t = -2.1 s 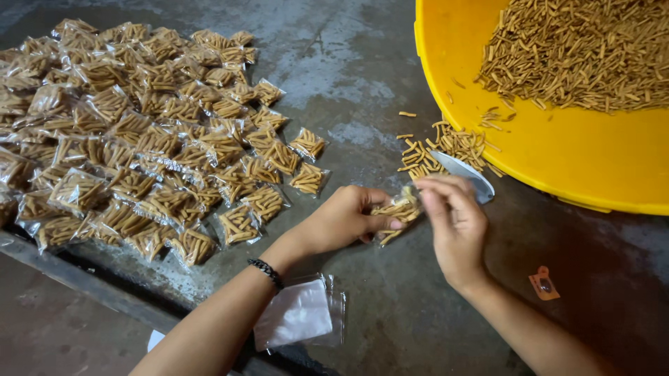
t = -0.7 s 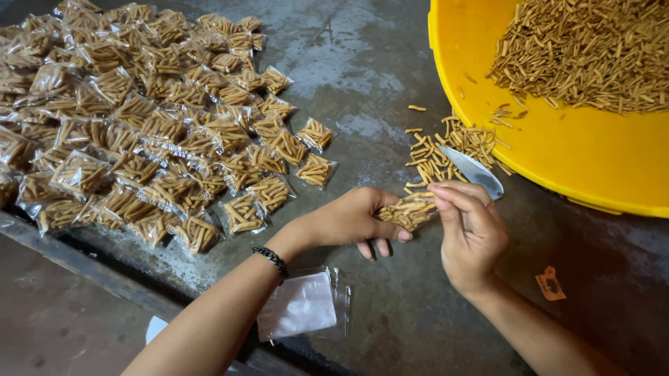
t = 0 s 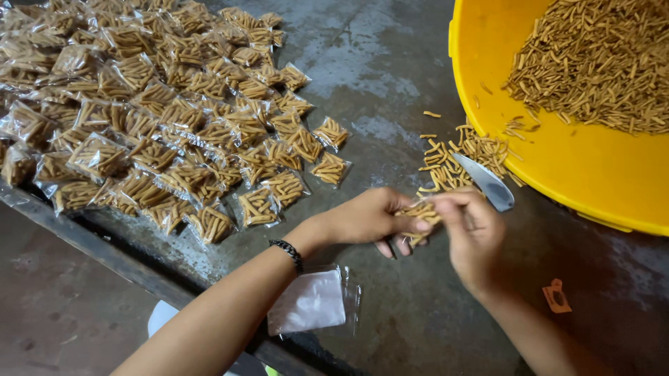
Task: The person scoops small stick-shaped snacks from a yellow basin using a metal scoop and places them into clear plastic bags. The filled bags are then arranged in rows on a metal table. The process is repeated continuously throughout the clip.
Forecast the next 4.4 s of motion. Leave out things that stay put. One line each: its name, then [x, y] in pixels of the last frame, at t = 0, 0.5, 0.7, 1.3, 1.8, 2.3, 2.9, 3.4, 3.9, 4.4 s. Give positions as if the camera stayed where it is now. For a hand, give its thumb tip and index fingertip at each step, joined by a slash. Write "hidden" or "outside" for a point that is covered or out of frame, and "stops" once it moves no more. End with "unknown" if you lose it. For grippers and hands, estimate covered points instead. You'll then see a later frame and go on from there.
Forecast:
clear bag filled with snack sticks: [420, 218] [424, 223] [423, 223] [425, 214] [434, 239] [406, 210] [423, 195] [421, 203] [437, 208] [301, 130]
left hand: [429, 231]/[428, 234] [421, 243]/[427, 234] [423, 240]/[430, 229] [427, 232]/[431, 205] [401, 160]/[427, 187] [414, 196]/[419, 189] [413, 186]/[402, 188] [423, 183]/[429, 152] [435, 211]/[441, 197] [292, 124]/[285, 116]
right hand: [440, 201]/[433, 198] [457, 198]/[439, 197] [449, 200]/[452, 184] [433, 194]/[432, 195] [434, 214]/[440, 217] [434, 200]/[433, 201] [442, 195]/[439, 211] [432, 204]/[436, 185] [444, 195]/[429, 201] [446, 186]/[408, 191]

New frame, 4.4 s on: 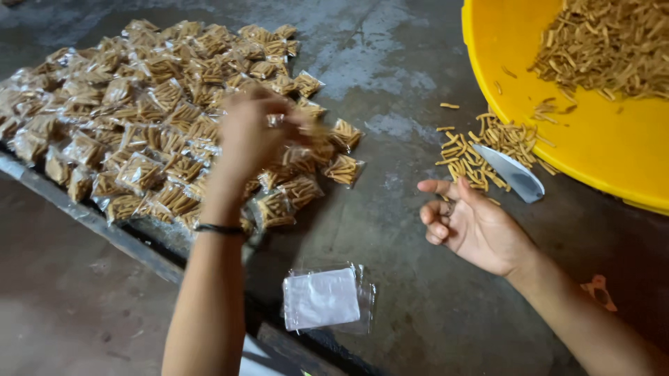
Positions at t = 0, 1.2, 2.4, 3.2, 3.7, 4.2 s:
metal scoop: [511, 173] [511, 173] [511, 173] [511, 173] [438, 196] [523, 148]
empty clear plastic bag: hidden [365, 289] [359, 282] [391, 192] [387, 185] [397, 183]
left hand: [303, 129]/[296, 121] [359, 131]/[351, 134] [369, 141]/[354, 139] [400, 179]/[395, 188] [400, 171]/[398, 163] [396, 175]/[399, 171]
right hand: [461, 179]/[422, 186] [373, 270]/[374, 272] [371, 269]/[370, 273] [446, 197]/[448, 193] [465, 211]/[459, 194] [554, 160]/[554, 156]

